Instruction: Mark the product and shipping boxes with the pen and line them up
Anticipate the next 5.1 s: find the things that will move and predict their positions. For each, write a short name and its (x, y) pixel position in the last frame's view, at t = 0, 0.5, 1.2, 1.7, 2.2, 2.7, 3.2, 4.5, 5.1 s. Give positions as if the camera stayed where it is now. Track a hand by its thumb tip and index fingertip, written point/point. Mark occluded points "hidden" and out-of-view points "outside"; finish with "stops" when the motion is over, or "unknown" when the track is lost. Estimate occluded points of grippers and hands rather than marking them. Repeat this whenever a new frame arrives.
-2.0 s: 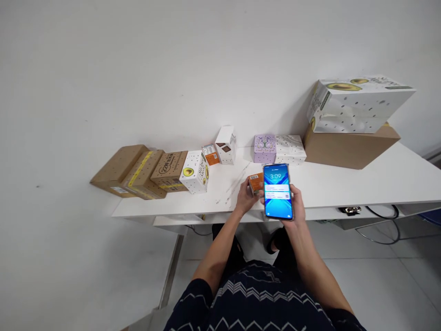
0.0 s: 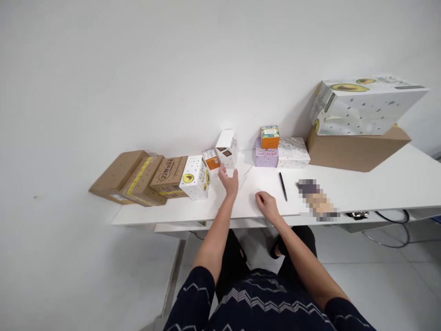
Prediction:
white chocolate Super Meal box: (226, 148) (233, 157) (250, 191) (250, 191) (248, 188) (252, 183) (255, 178) (251, 190) (256, 196)
left hand: (237, 170)/(225, 163) (235, 165)/(221, 153) (233, 186)/(234, 180) (229, 187)/(232, 181) (223, 190)/(228, 185) (232, 191)/(237, 188) (235, 192)/(241, 191) (234, 190)/(237, 185) (243, 200)/(241, 193)
right hand: (258, 195)/(256, 198) (269, 190)/(265, 189) (269, 201)/(266, 193) (269, 201)/(267, 193) (272, 197)/(267, 191) (268, 197)/(264, 192) (245, 198)/(252, 184) (251, 211)/(257, 196) (271, 207)/(269, 203)

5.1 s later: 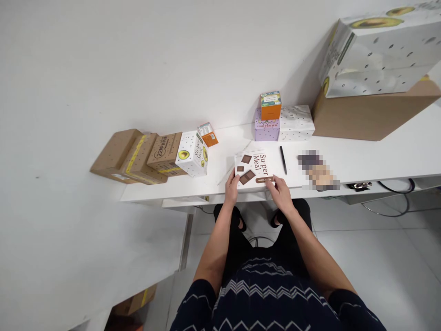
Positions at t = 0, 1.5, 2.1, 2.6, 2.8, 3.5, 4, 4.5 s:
white chocolate Super Meal box: (252, 169) (253, 165) (246, 168) (246, 167) (244, 168) (231, 168) stops
black pen: (283, 160) (283, 160) (283, 160) (283, 160) (282, 158) (270, 153) (261, 155) (263, 155)
left hand: (239, 174)/(238, 168) (254, 181)/(239, 162) (238, 170)/(232, 162) (236, 177)/(234, 170) (236, 177)/(230, 170) (244, 179)/(248, 174) (249, 180)/(252, 174) (249, 180)/(252, 175)
right hand: (268, 180)/(267, 176) (268, 170)/(263, 169) (267, 172)/(261, 167) (274, 170)/(269, 170) (279, 163)/(285, 160) (257, 155)/(257, 156) (250, 158)/(251, 162) (251, 157)/(252, 160)

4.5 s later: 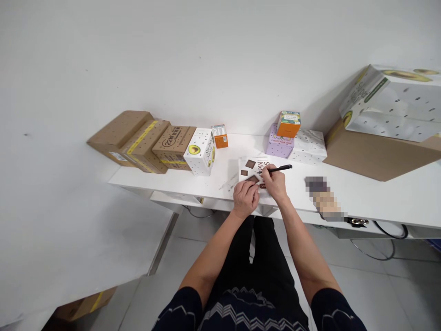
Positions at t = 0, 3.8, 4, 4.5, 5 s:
smartphone: (324, 198) (271, 187) (314, 173) (315, 189) (318, 195)
black pen: (277, 169) hidden (278, 178) stops
left hand: (257, 191)/(260, 186) (257, 192)/(259, 186) (257, 192)/(259, 186) (257, 193)/(260, 186) (240, 183)/(231, 175)
right hand: (265, 168)/(264, 172) (283, 182)/(266, 177) (308, 181)/(314, 174) (305, 189)/(313, 184) (260, 186)/(262, 181)

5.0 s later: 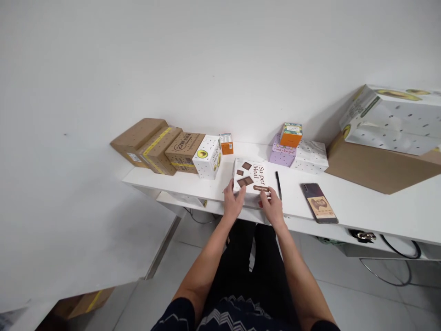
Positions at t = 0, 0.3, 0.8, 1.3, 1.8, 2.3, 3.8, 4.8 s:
white chocolate Super Meal box: (251, 178) (247, 156) (267, 134) (267, 141) stops
small white avocado Super Meal box: (207, 156) (207, 156) (207, 156) (209, 155) (249, 192) (258, 196) (254, 193) (250, 182)
left hand: (243, 186)/(234, 178) (251, 167)/(243, 155) (269, 149)/(263, 131) (216, 162)/(206, 154) (236, 200)/(231, 194) (238, 201)/(238, 199) (238, 199)/(234, 194) (247, 202)/(234, 186)
right hand: (261, 190)/(263, 186) (271, 185)/(273, 180) (292, 193)/(289, 191) (293, 193)/(289, 192) (294, 193)/(290, 193) (290, 203)/(285, 201) (271, 210)/(266, 207) (283, 189)/(282, 193)

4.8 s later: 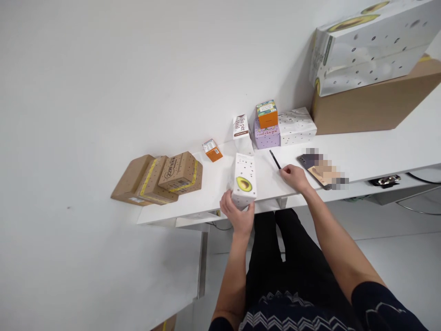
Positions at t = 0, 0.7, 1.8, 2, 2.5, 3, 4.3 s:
small white avocado Super Meal box: (244, 179) (255, 176) (246, 169) (254, 165) (265, 176) (267, 173) (267, 173)
black pen: (276, 162) (303, 162) (276, 185) (291, 181) (315, 172) (301, 145) (284, 151)
left hand: (248, 199)/(228, 190) (241, 192)/(231, 185) (255, 185)/(247, 173) (264, 188)/(266, 175) (291, 197)/(308, 186) (262, 176)/(269, 175) (267, 172)/(269, 166)
right hand: (280, 171)/(282, 175) (291, 165)/(294, 165) (267, 183)/(268, 181) (284, 173)/(278, 174) (307, 160)/(302, 159) (284, 142)/(283, 148) (273, 152)/(273, 158)

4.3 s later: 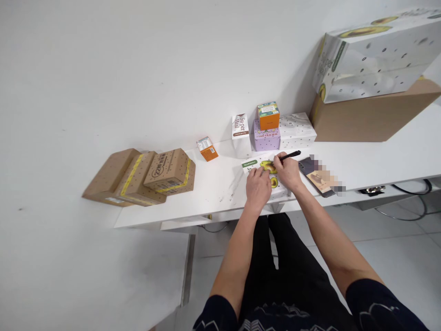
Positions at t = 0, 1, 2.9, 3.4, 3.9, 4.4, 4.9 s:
smartphone: (320, 177) (320, 177) (278, 179) (278, 179) (278, 179) (330, 168) (334, 167)
black pen: (287, 156) (286, 166) (293, 168) stops
right hand: (275, 157)/(274, 162) (285, 170)/(289, 169) (284, 170)/(266, 169) (283, 169)/(264, 169) (282, 168)/(263, 170) (329, 161)/(323, 159) (317, 166)/(326, 159)

